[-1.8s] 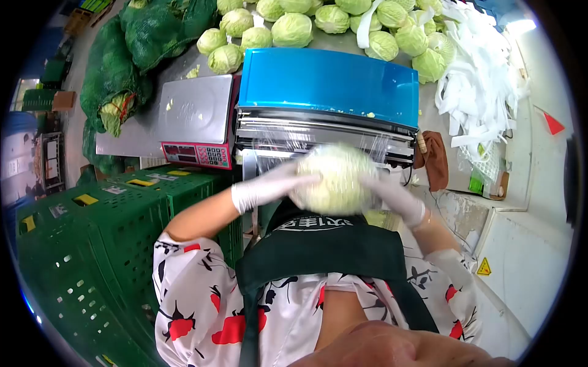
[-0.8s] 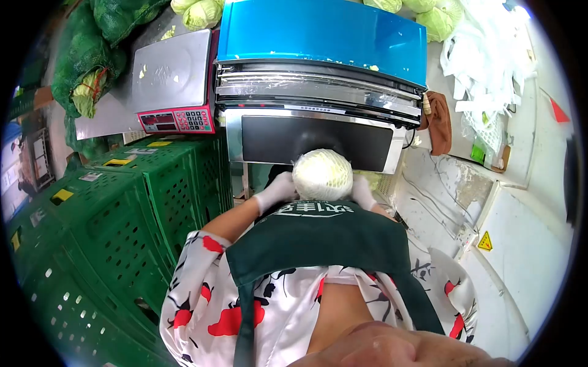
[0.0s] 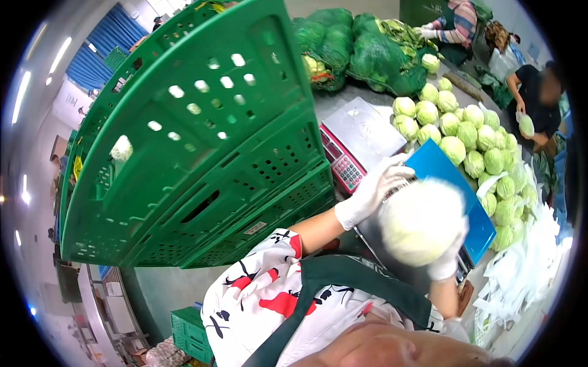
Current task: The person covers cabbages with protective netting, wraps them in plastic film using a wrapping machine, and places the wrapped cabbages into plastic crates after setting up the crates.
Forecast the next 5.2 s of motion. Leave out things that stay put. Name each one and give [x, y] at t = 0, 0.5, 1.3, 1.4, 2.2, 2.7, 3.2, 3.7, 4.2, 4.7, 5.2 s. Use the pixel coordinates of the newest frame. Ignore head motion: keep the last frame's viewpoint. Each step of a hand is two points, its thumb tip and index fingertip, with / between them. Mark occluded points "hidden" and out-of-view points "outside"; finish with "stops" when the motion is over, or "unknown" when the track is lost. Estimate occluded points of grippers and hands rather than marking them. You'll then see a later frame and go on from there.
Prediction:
cabbage in white foam net: hidden hidden hidden hidden [523, 181] [411, 139] [354, 127] stops
cabbage in white foam net: hidden hidden [520, 229] [520, 229] [520, 229] [518, 228] [516, 226] [529, 228] [487, 206] [460, 201] [460, 201]

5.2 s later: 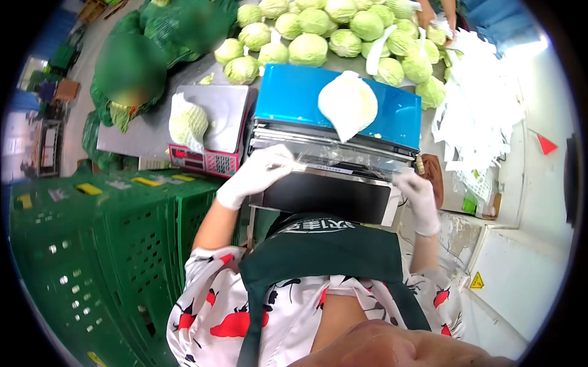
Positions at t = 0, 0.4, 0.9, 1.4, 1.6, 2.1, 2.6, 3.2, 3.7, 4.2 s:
cabbage in white foam net: [188, 124] [188, 124] [188, 124] [188, 124] [188, 124] [188, 124] [188, 124] [188, 124] [188, 124] [198, 109]
cabbage in white foam net: [348, 104] [346, 102] [344, 182] [324, 207] [326, 208] [333, 208] [339, 209] hidden hidden hidden
clear plastic wrapping film: [345, 165] [342, 127] [335, 158] [322, 187] hidden hidden hidden hidden hidden hidden
left hand: [292, 167]/[299, 163] [327, 122]/[324, 64] [334, 174]/[331, 168] [301, 204]/[309, 207] [284, 214]/[289, 197] [309, 234]/[307, 230] [296, 203]/[322, 210] [196, 229]/[211, 211] [207, 222]/[221, 209] [228, 195]/[239, 183]
right hand: [399, 182]/[396, 180] [367, 124]/[376, 75] [368, 174]/[352, 173] [350, 208]/[338, 211] [366, 217]/[364, 218] [330, 227]/[330, 231] [327, 212]/[321, 215] unknown

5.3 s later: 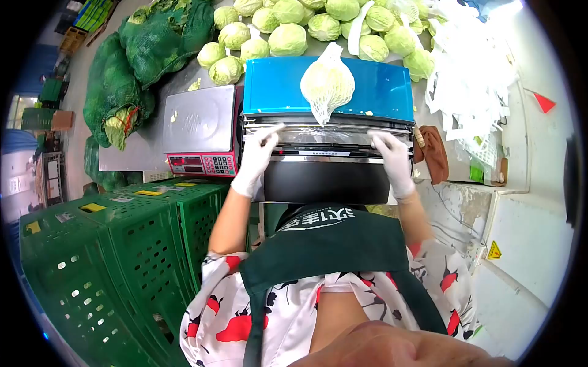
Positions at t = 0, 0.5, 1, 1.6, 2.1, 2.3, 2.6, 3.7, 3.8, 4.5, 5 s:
cabbage in white foam net: [327, 84] [320, 79] [336, 130] [328, 192] [335, 212] [348, 211] [356, 189] outside hidden hidden hidden
stack of green crates on a trolley: [110, 261] [110, 261] [110, 261] [110, 261] [110, 261] [110, 261] [110, 261] [110, 261] [110, 261] [125, 262] [135, 262]
clear plastic wrapping film: [326, 136] [323, 109] [327, 128] [321, 175] [319, 136] [319, 136] hidden hidden hidden hidden hidden
left hand: [275, 139]/[277, 126] [302, 105]/[287, 48] [316, 126]/[317, 126] [299, 208]/[299, 194] [307, 217]/[311, 219] [317, 209]/[321, 203] [334, 193]/[346, 170] unknown
right hand: [377, 141]/[374, 135] [344, 102]/[346, 49] [349, 138]/[344, 136] [359, 192]/[350, 191] [360, 215]/[362, 218] [337, 210]/[340, 210] [320, 211]/[320, 206] unknown

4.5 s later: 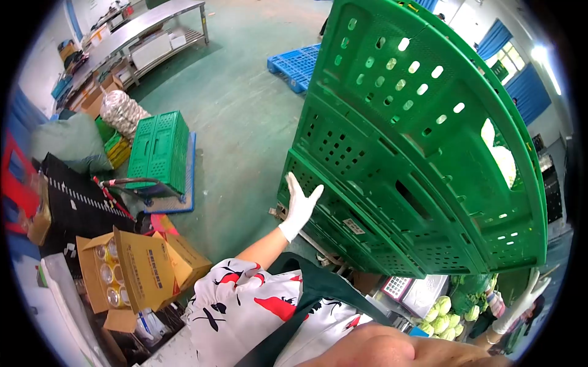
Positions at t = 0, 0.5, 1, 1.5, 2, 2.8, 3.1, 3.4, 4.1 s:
stack of green crates on a trolley: [418, 156] [408, 159] [432, 166] [415, 171] [395, 178] [388, 182] [390, 168] [389, 163] [384, 129]
left hand: [323, 189]/[289, 173] [331, 182]/[302, 180] [339, 177]/[321, 170] [327, 240]/[320, 234] [260, 279]/[259, 278] [263, 278]/[261, 278] [253, 279]/[249, 278] [232, 286]/[231, 288] [212, 243]/[211, 245]
right hand: [538, 275]/[547, 271] [495, 267]/[494, 252] [476, 273]/[477, 266] [466, 258]/[475, 253] [461, 246]/[481, 244] [454, 231]/[479, 237] [450, 214]/[477, 224] [446, 201]/[476, 210] [424, 199]/[452, 210]

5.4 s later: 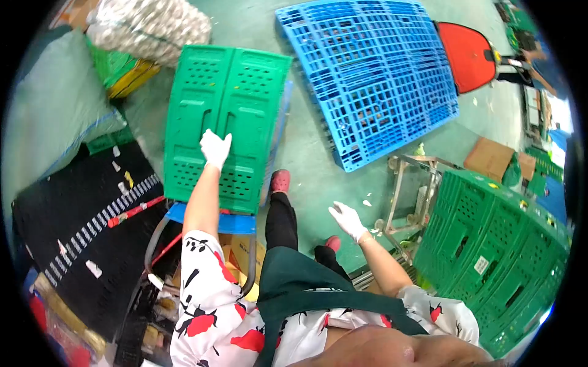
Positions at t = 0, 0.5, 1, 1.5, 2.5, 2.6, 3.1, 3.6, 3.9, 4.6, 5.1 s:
green folding crate with yellow latches: [223, 124] [207, 129] [214, 137] [221, 140] [215, 145] [211, 147] [213, 136] [225, 135] [262, 151] [411, 272] [419, 327]
left hand: [228, 136]/[205, 130] [150, 131]/[143, 123] [214, 168]/[213, 151] [242, 171]/[238, 156] [225, 198]/[215, 206] [218, 208]/[209, 215] [202, 206]/[199, 198] [243, 245]/[231, 219] [222, 258]/[222, 248] [365, 276]/[371, 263] [432, 300]/[435, 302]
right hand: [329, 210]/[334, 203] [217, 151]/[211, 135] [235, 160]/[248, 148] [222, 101]/[222, 101] [236, 90]/[238, 86] [247, 70]/[249, 64] [273, 47]/[282, 33] [293, 65]/[300, 65] [375, 130]/[378, 127] [410, 318]/[409, 315] outside

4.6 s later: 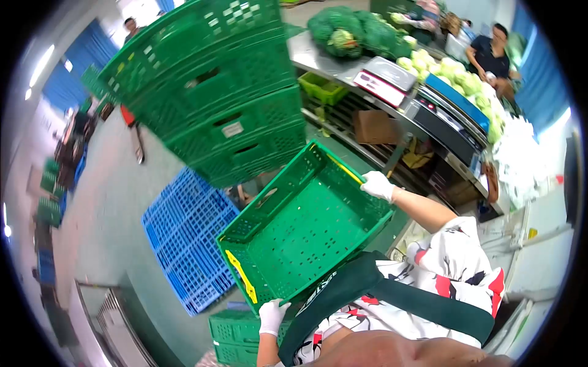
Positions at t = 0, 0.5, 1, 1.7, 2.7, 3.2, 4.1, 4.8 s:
cabbage in white foam net: hidden hidden hidden hidden [482, 85] [482, 83] [460, 103] [460, 103]
green folding crate with yellow latches: [303, 225] [382, 147] [377, 64] [361, 38] [368, 42] stops
clear plastic wrapping film: hidden hidden hidden [440, 125] [440, 125] [440, 125] [441, 126] [458, 114]
left hand: [290, 305]/[281, 301] [315, 196]/[318, 188] [316, 60]/[318, 51] [315, 14]/[321, 6] [421, 77]/[427, 77] [452, 92]/[453, 87] [422, 103]/[417, 87] [453, 99]/[457, 84]
right hand: [363, 189]/[363, 184] [464, 178]/[466, 169] [441, 107]/[442, 106] [397, 62]/[398, 69] [476, 88]/[490, 89] [487, 85]/[482, 85] [469, 132]/[480, 134] [471, 116]/[477, 102]

